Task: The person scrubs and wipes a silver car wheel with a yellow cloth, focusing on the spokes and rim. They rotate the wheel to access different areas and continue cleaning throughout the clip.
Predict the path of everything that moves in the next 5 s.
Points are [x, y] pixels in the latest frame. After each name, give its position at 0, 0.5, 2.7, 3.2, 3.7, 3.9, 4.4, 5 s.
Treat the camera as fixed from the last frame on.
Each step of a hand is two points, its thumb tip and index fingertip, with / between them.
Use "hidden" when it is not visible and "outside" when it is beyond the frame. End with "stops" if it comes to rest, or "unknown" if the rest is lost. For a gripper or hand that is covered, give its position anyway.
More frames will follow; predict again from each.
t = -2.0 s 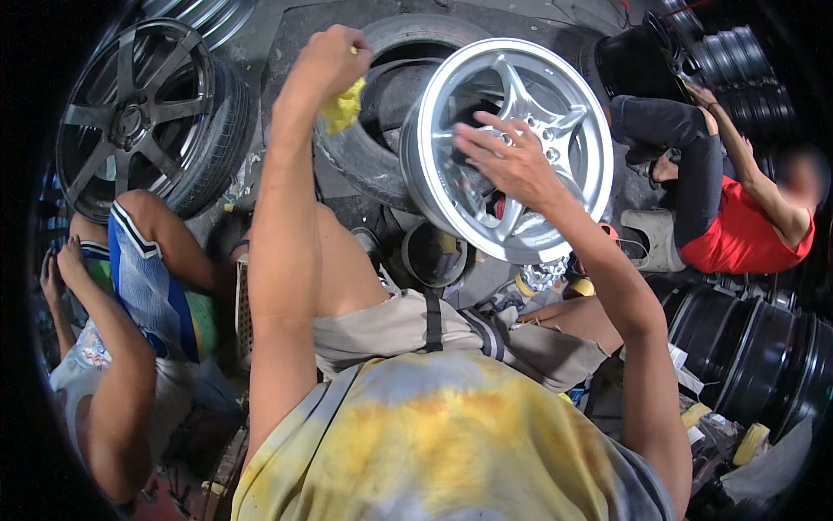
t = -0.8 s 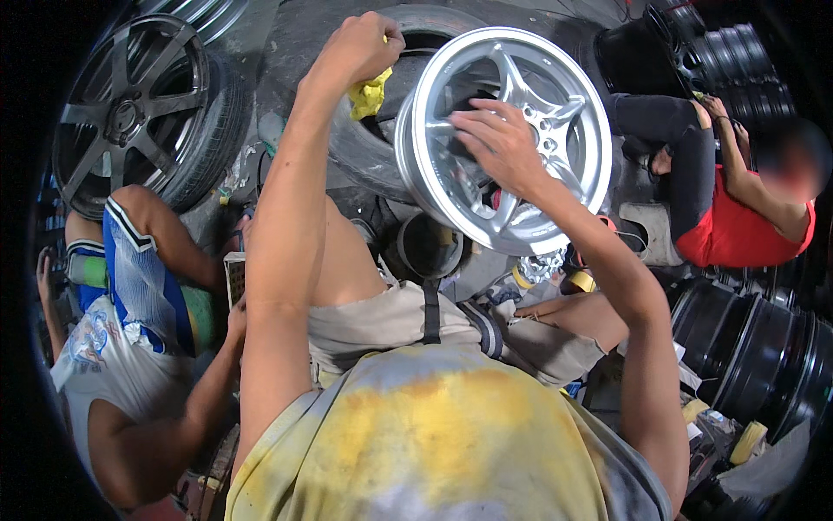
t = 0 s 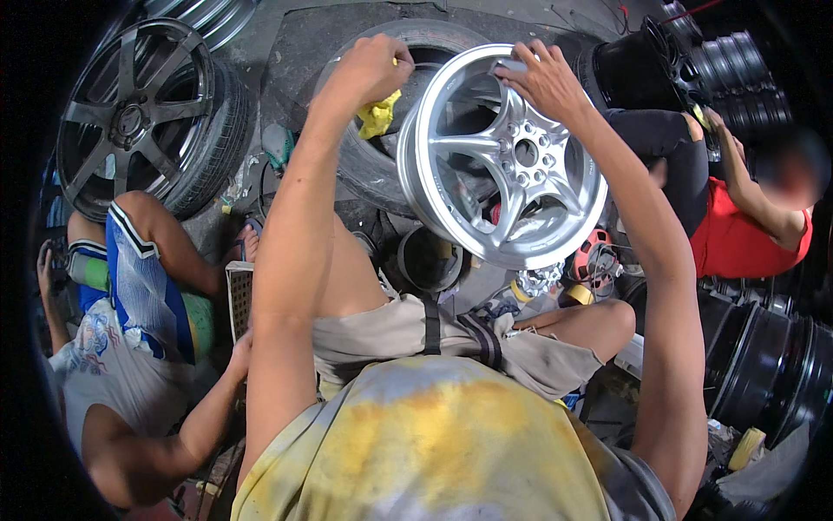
yellow cloth: [377, 115] [382, 122] [389, 127] [396, 127] [388, 129] [409, 108] [408, 104] [424, 128]
small dark sandpaper piece: [512, 65] [511, 84] hidden [502, 68] [537, 121] [551, 145] [602, 199] [577, 123]
left hand: [401, 66]/[404, 63] [405, 68]/[406, 64] [440, 96]/[414, 93] [443, 96]/[414, 98] [435, 89]/[411, 93] [461, 70]/[446, 70] [475, 102]/[501, 72] [481, 156]/[490, 131]
right hand: [511, 85]/[509, 76] [510, 108]/[508, 98] [509, 97]/[510, 84] [501, 85]/[503, 73] [509, 101]/[509, 89] [552, 144]/[554, 139] [603, 190]/[601, 203] [569, 132]/[570, 124]

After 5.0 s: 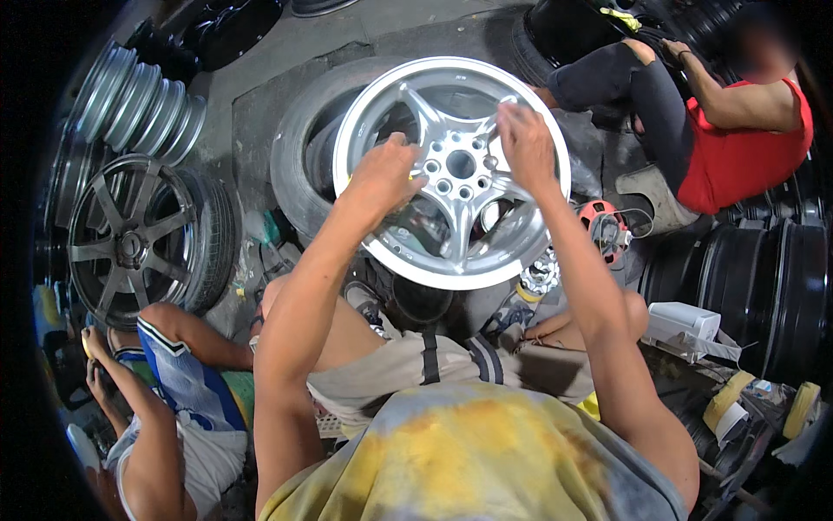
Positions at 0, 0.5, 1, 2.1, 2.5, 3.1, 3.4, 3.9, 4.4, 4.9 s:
yellow cloth: [354, 178] [340, 190] hidden [308, 199] [310, 201] [319, 195] [323, 191] [317, 191] [376, 218] [378, 225]
small dark sandpaper piece: [508, 104] [511, 104] [485, 155] [568, 193] [475, 211] [471, 208] [469, 207] [466, 205] [507, 186] [483, 199]
left hand: [417, 182]/[418, 154] [382, 185]/[386, 184] [386, 186]/[380, 176] [355, 182]/[319, 182] [359, 181]/[325, 183] [361, 176]/[336, 175] [363, 175]/[338, 173] [355, 165]/[330, 159] [379, 181]/[381, 172] [383, 183]/[387, 178]
right hand: [502, 118]/[502, 109] [506, 121]/[503, 114] [487, 168]/[486, 152] [560, 195]/[562, 187] [468, 228]/[465, 211] [434, 208]/[431, 191] [433, 208]/[427, 190] [462, 216]/[456, 206] [507, 204]/[500, 184] [494, 210]/[484, 196]

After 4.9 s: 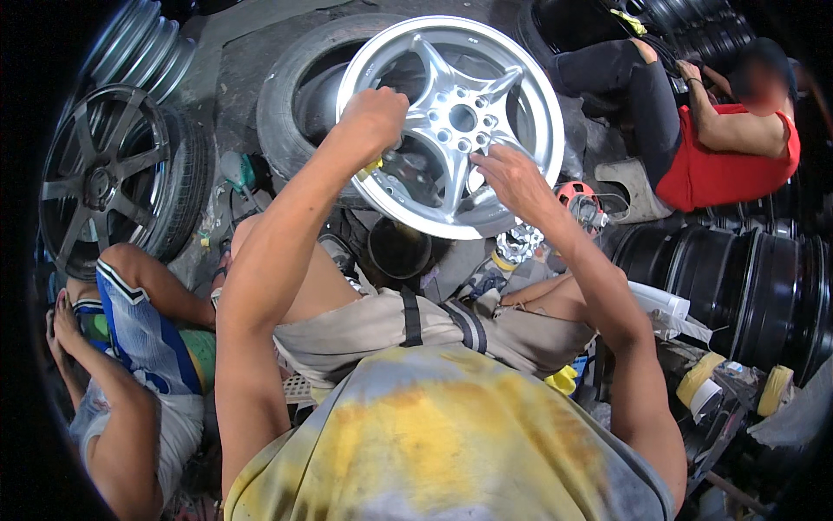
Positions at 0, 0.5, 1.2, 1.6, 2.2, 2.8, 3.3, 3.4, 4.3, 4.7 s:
yellow cloth: [370, 168] [369, 167] [358, 177] [360, 169] [363, 165] [368, 163] [366, 156] [366, 157] [349, 149] [348, 149]
small dark sandpaper piece: [479, 156] [477, 160] [518, 152] [499, 140] [500, 144] [466, 151] [469, 142] [464, 146] stops
left hand: [383, 125]/[386, 122] [378, 130]/[384, 120] [374, 134]/[374, 131] [371, 129]/[374, 125] [377, 133]/[377, 121] [375, 126]/[391, 114] [374, 126]/[384, 116] [373, 126]/[385, 115] [362, 122]/[374, 108] [360, 120]/[375, 107]
right hand: [489, 168]/[480, 154] [487, 178]/[476, 161] [524, 168]/[510, 148] [510, 160]/[496, 143] [501, 163]/[494, 145] [460, 169]/[458, 156] [465, 147]/[467, 148] [465, 156]/[463, 150] [472, 193]/[459, 182] [470, 185]/[463, 170]

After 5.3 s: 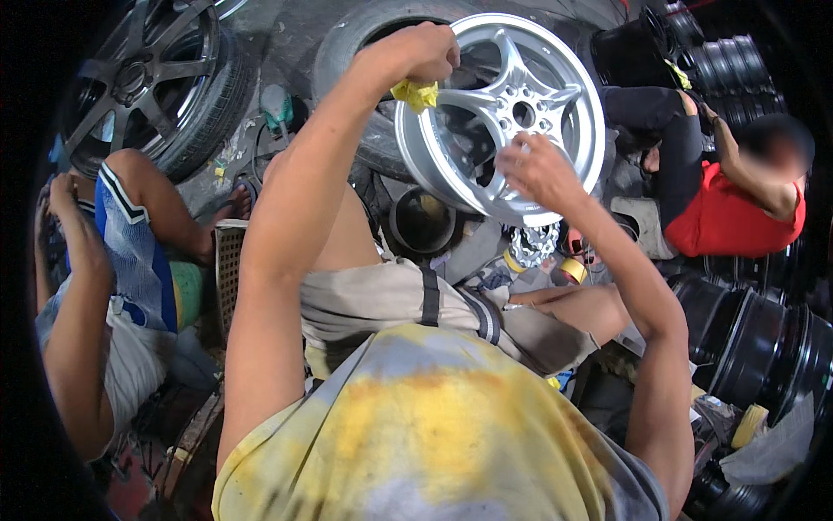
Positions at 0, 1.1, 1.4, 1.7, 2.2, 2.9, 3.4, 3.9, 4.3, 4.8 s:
silver five-spoke wheel: [504, 119] [514, 121] [516, 121] [522, 124] [527, 126] [508, 120] stops
yellow cloth: [415, 92] [445, 166] [540, 203] [536, 207] [383, 67] [415, 28] [414, 29] [417, 29] [423, 30] [424, 30]
small dark sandpaper piece: hidden [606, 197] [610, 196] [613, 213] [540, 220] [521, 213] [515, 214] [495, 208] [479, 202] [448, 176]
left hand: [433, 68]/[449, 59] [437, 207]/[459, 174] [527, 233]/[553, 208] [515, 241]/[538, 220] [367, 72]/[377, 63] [450, 43]/[406, 25] [449, 41]/[407, 33] [448, 41]/[410, 30] [447, 43]/[413, 34] [448, 43]/[415, 35]
right hand: [507, 185]/[505, 174] [612, 198]/[606, 191] [615, 203]/[611, 195] [615, 216]/[612, 209] [542, 222]/[542, 215] [518, 216]/[527, 213] [508, 217]/[517, 212] [493, 213]/[504, 211] [480, 207]/[490, 203] [452, 183]/[464, 185]

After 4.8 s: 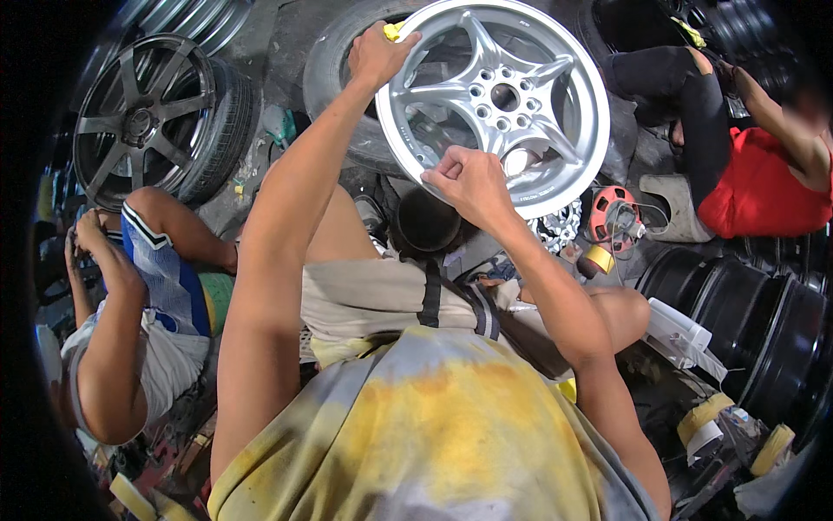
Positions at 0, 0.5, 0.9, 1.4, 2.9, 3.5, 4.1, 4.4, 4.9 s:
silver five-spoke wheel: [493, 107] [490, 107] [497, 107] [491, 106] [492, 105] [500, 106] [502, 104] [496, 104] [475, 103]
yellow cloth: [393, 30] [388, 31] [394, 30] [388, 31] [404, 30] [431, 227] [475, 192] [563, 170] [565, 40]
small dark sandpaper piece: [431, 175] [418, 163] [550, 189] [471, 182] [431, 158] [555, 195] [594, 157] [635, 195] [627, 182]
left hand: [418, 37]/[387, 36] [417, 37]/[387, 34] [418, 37]/[389, 33] [416, 36]/[387, 33] [418, 27]/[401, 30] [449, 193]/[447, 206] [456, 224]/[478, 194] [557, 201]/[567, 189] [554, 51]/[556, 47]
right hand: [435, 181]/[450, 181] [421, 172]/[437, 166] [552, 203]/[551, 194] [487, 203]/[482, 195] [430, 179]/[422, 170] [557, 212]/[554, 203] [598, 172]/[594, 165] [634, 193]/[634, 185] [627, 181]/[627, 174]

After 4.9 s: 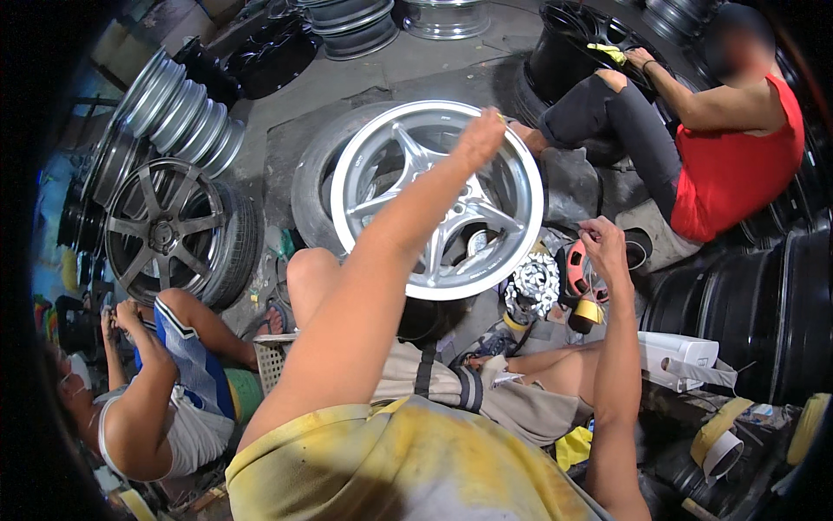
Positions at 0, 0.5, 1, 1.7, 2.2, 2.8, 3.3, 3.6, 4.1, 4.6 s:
yellow cloth: [500, 117] [477, 207] [445, 322] [364, 238] [396, 221] [313, 224] [348, 274] [348, 261] [342, 143] [345, 140]
small dark sandpaper piece: [586, 232] [586, 240] [573, 232] [545, 207] [531, 190] [567, 194] [556, 189] [558, 203] [510, 290] [505, 212]
left hand: [493, 131]/[495, 127] [366, 158]/[366, 154] [441, 304]/[439, 297] [371, 232]/[374, 202] [390, 224]/[392, 192] [341, 197]/[324, 209] [367, 239]/[365, 252] [365, 227]/[358, 236] [368, 139]/[347, 147] [367, 131]/[348, 141]
right hand: [585, 231]/[584, 224] [583, 243]/[582, 234] [571, 234]/[570, 225] [539, 209]/[539, 199] [526, 191]/[528, 185] [562, 185]/[561, 185] [548, 185]/[553, 190] [545, 200]/[562, 200] [502, 279]/[500, 280] [495, 223]/[496, 208]

